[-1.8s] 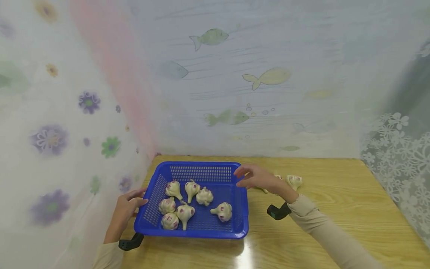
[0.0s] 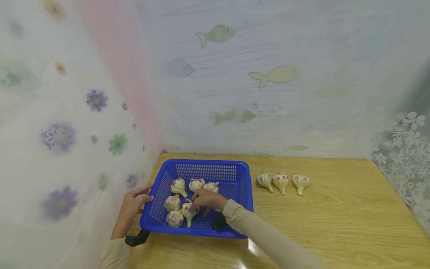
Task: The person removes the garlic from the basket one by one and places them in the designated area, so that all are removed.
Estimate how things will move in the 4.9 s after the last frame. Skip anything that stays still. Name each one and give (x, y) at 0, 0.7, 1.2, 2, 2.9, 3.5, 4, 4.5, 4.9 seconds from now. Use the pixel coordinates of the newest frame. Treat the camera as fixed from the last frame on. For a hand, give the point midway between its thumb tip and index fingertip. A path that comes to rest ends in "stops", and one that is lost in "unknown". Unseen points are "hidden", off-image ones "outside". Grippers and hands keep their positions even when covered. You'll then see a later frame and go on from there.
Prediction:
white garlic bulb with purple marks: (189, 212) (192, 213) (194, 208) (207, 195) (240, 184) (262, 180) (279, 180) (296, 181) (307, 180)
right hand: (188, 206) (190, 208) (190, 201) (204, 188) (238, 177) (259, 173) (276, 172) (293, 171) (306, 170)

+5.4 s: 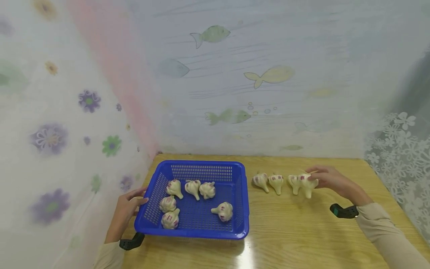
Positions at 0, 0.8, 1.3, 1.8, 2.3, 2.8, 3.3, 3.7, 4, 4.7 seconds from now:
white garlic bulb with purple marks: (308, 183) (313, 189) (316, 189) stops
right hand: (305, 173) (311, 178) (313, 179) (313, 177) (313, 174) (306, 168) (285, 169) (269, 172) (257, 175) (229, 179)

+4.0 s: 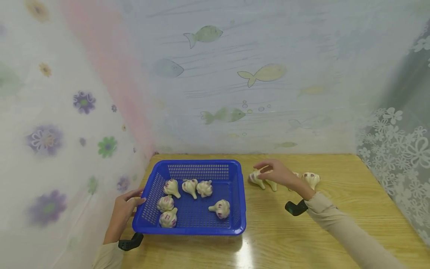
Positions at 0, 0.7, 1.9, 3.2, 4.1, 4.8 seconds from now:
white garlic bulb with purple marks: (204, 188) (204, 188) (204, 188) (207, 189) (216, 175) (242, 165)
right hand: (253, 172) (226, 177) (202, 188) (200, 190) (211, 174) (240, 164)

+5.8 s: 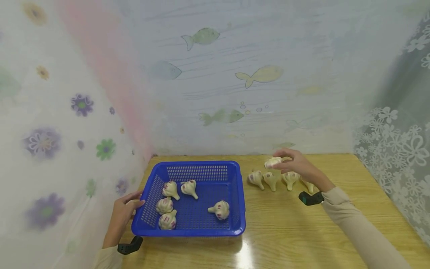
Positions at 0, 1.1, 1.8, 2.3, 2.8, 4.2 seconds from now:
white garlic bulb with purple marks: (273, 164) (299, 168) (311, 171) (320, 174) (328, 175) (328, 180)
right hand: (271, 161) (297, 163) (311, 164) (319, 167) (325, 170) (326, 170)

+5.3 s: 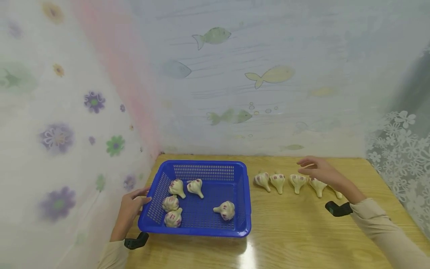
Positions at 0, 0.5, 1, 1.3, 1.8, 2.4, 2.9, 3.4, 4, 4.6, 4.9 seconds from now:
white garlic bulb with purple marks: (195, 187) (195, 187) (195, 187) (195, 187) (195, 187) (195, 187) (195, 187) (194, 188) (194, 188) (200, 184) (204, 181)
right hand: (296, 166) (272, 170) (250, 173) (236, 176) (219, 177) (205, 181) (196, 184) (189, 188) (189, 189) (194, 185) (196, 181)

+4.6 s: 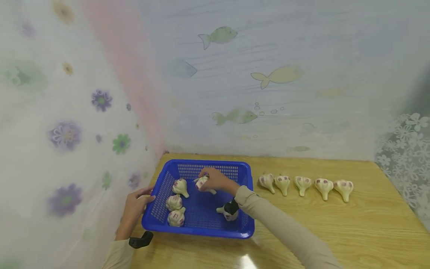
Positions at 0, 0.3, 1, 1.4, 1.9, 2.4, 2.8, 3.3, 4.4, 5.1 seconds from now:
white garlic bulb with purple marks: (204, 184) (207, 180) (221, 182) (230, 182) (244, 180) (254, 182) (261, 184) (266, 191) (269, 203) (270, 203)
right hand: (197, 184) (200, 180) (214, 181) (223, 180) (238, 179) (248, 178) (254, 180) (261, 187) (265, 199) (266, 199)

